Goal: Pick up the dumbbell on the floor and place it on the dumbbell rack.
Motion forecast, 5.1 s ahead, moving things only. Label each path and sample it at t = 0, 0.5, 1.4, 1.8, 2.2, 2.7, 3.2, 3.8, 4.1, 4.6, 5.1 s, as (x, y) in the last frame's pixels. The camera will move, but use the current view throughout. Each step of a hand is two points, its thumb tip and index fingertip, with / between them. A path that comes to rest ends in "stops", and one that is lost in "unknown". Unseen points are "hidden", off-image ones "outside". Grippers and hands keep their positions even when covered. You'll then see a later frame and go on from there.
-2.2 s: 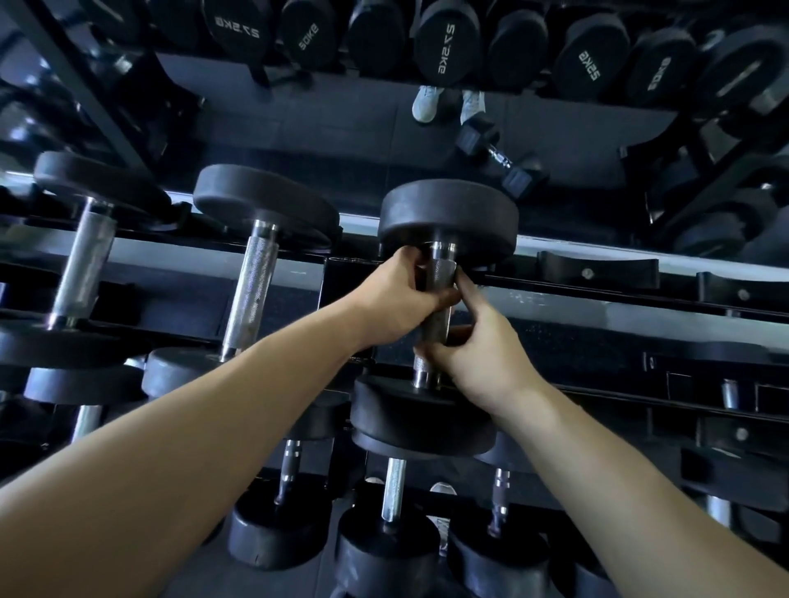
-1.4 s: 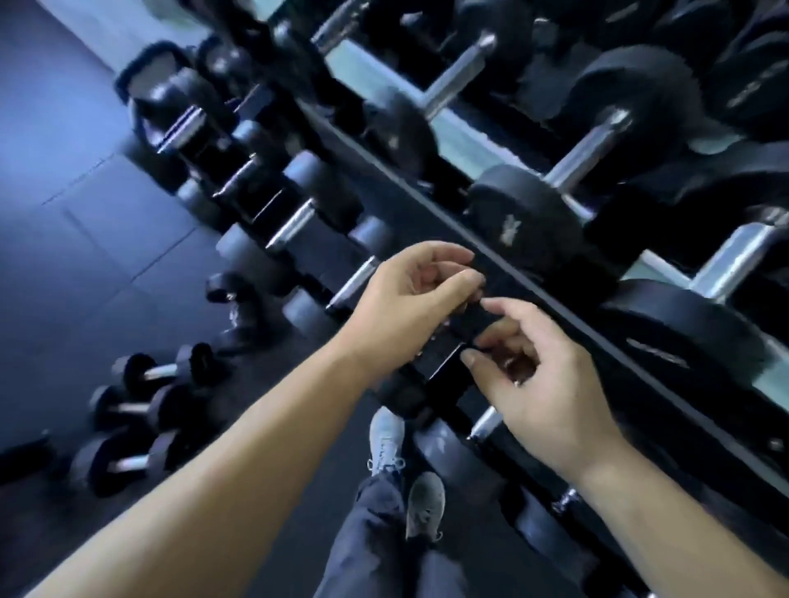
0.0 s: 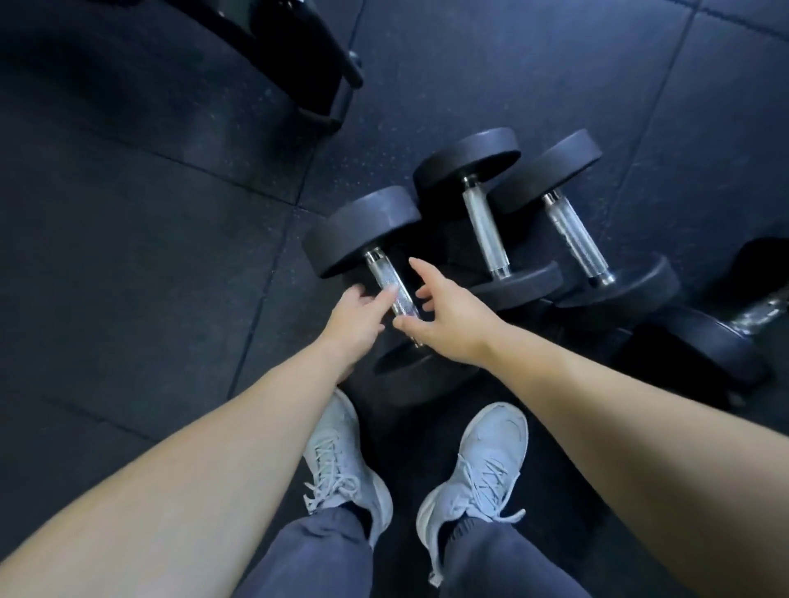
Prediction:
left hand: (401, 280)/(376, 285) (393, 266)/(392, 263) unknown
right hand: (395, 321)/(413, 256) (387, 316)/(384, 259) unknown

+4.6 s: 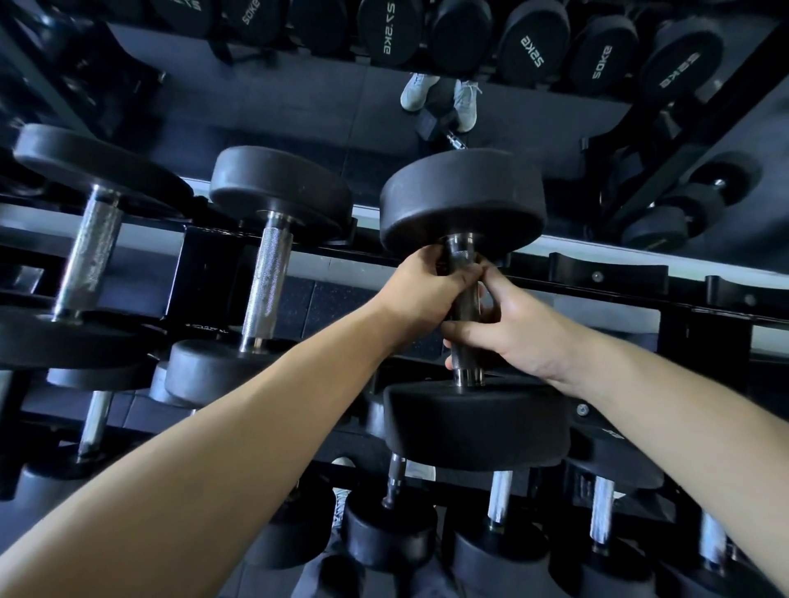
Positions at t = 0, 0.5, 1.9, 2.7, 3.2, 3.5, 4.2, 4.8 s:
left hand: (473, 267)/(478, 265) (463, 275)/(468, 273) (424, 280)/(418, 280) outside outside outside (33, 491)/(45, 490) (47, 492)/(49, 486)
right hand: (433, 326)/(441, 264) (423, 322)/(432, 267) (447, 312)/(468, 258) outside outside outside (31, 513)/(37, 487) (40, 514)/(27, 496)

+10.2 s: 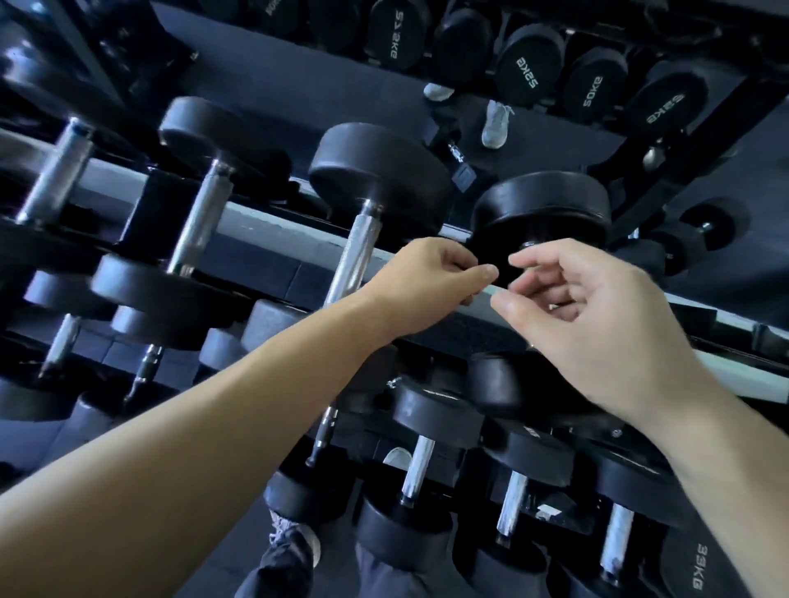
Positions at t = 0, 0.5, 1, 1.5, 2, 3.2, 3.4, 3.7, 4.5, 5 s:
left hand: (499, 270)/(484, 282) outside outside outside outside outside outside outside outside outside
right hand: (498, 303)/(498, 267) outside outside outside outside outside outside outside outside outside

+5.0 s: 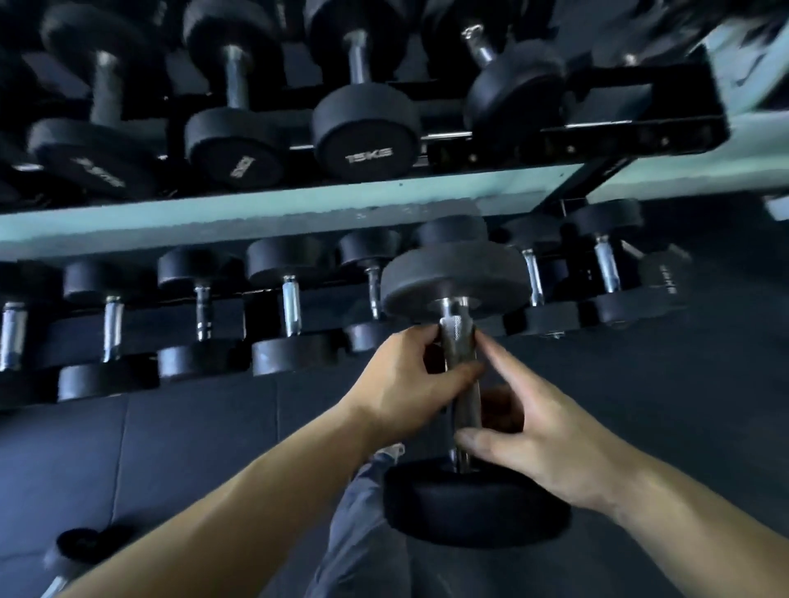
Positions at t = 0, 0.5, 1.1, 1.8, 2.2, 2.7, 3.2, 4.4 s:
small black dumbbell with thin heads: (462, 385) (664, 163) (637, 64) (586, 70) stops
left hand: (474, 364)/(470, 361) (674, 149)/(665, 149) (649, 59)/(644, 55) (594, 64)/(590, 60) (592, 64)/(584, 60) (601, 60)/(574, 54) (604, 20)/(579, 17) outside
right hand: (451, 433)/(468, 315) (674, 191)/(692, 104) (648, 75)/(633, 39) (594, 90)/(591, 32) (595, 87)/(588, 39) (600, 85)/(589, 44) (625, 50)/(618, 7) outside

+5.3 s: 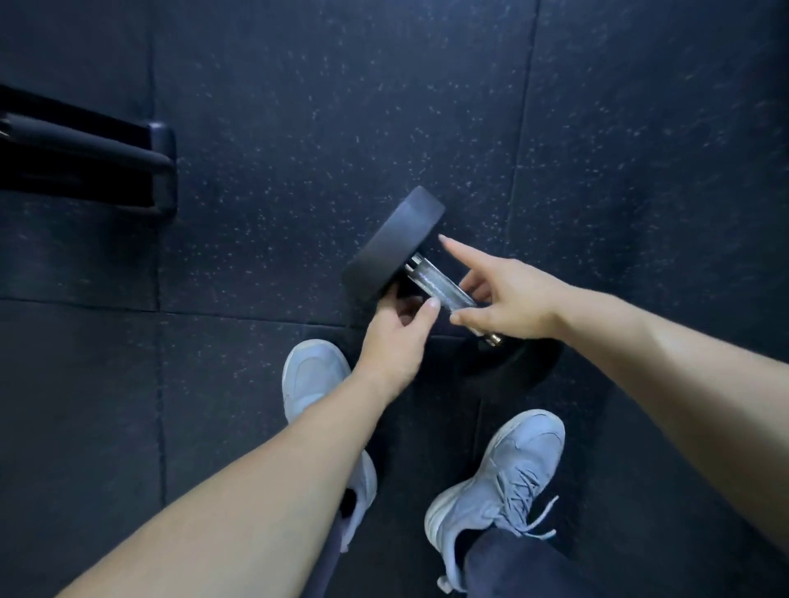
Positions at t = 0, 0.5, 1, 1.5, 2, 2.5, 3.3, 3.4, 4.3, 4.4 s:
medium black dumbbell: (449, 296) (449, 294) (533, 386) hidden hidden hidden hidden hidden hidden hidden
left hand: (440, 297)/(427, 286) (448, 306)/(432, 271) (527, 388)/(495, 312) unknown
right hand: (449, 318)/(439, 235) (457, 326)/(424, 244) (516, 449)/(552, 284) unknown

